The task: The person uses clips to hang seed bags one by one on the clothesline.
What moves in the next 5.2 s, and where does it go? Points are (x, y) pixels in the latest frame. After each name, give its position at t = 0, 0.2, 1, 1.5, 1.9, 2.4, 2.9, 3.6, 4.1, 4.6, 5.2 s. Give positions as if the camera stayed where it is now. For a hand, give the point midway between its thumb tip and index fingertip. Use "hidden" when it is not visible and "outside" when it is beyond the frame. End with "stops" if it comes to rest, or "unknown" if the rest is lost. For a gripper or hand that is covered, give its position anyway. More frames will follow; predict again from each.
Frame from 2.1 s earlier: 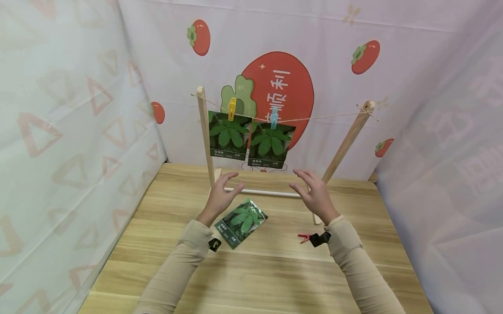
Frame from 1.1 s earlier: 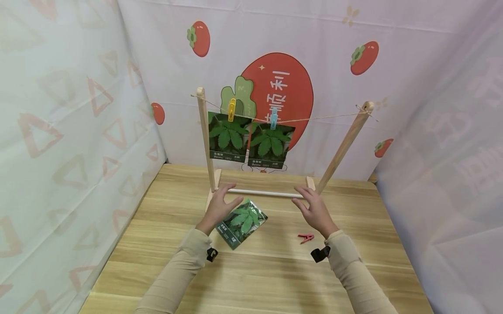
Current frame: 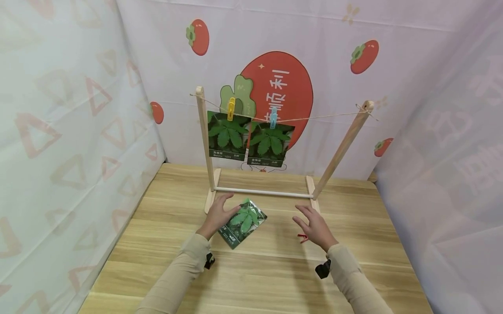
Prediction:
green seed bag: (241, 223) (241, 223) (241, 223) (241, 223) (242, 223) (242, 225) (242, 225) (238, 231) (239, 234) (241, 234) (246, 227)
red clip: (303, 237) (303, 237) (303, 237) (303, 237) (305, 238) (304, 236) (303, 236) (303, 236) (303, 235) (302, 233) (301, 227)
left hand: (236, 201) (236, 203) (237, 212) (239, 218) (240, 222) (238, 227) (239, 223) (231, 223) (231, 226) (232, 225) (235, 219)
right hand: (295, 213) (296, 216) (300, 227) (301, 236) (302, 237) (302, 238) (300, 241) (300, 241) (299, 241) (297, 238) (296, 230)

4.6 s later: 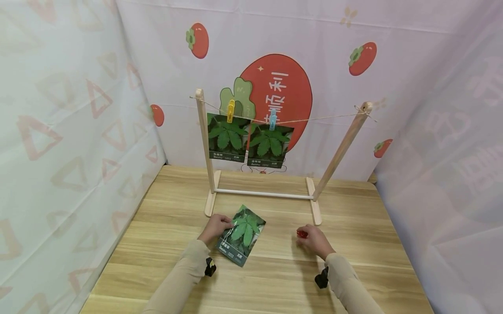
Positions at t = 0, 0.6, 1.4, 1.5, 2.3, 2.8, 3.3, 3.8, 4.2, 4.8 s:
green seed bag: (241, 235) (246, 228) (250, 215) (250, 214) (253, 208) (257, 202) (259, 197) (262, 190) (264, 184) (268, 177)
red clip: (302, 234) (301, 227) (300, 214) (300, 213) (304, 198) (307, 186) (310, 177) (314, 166) (313, 158) (324, 143)
left hand: (232, 226) (236, 221) (237, 211) (237, 210) (239, 204) (243, 199) (243, 194) (246, 188) (248, 181) (252, 176)
right hand: (297, 239) (296, 231) (296, 218) (297, 216) (301, 200) (304, 190) (309, 180) (312, 169) (314, 158) (326, 141)

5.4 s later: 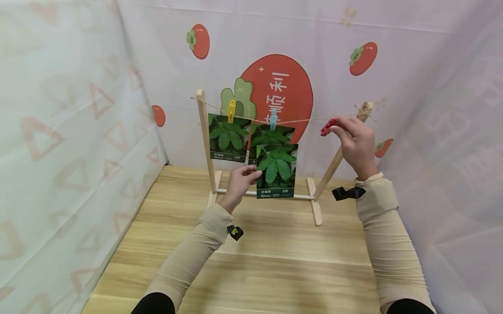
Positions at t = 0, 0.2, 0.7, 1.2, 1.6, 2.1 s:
green seed bag: (276, 171) (282, 170) (298, 168) (314, 157) (317, 152) (313, 150)
red clip: (328, 127) (329, 118) (325, 114) (320, 120) stops
left hand: (261, 170) (266, 169) (282, 166) (298, 155) (301, 152) (297, 150)
right hand: (331, 122) (332, 111) (327, 104) (323, 109) (322, 112) (321, 114)

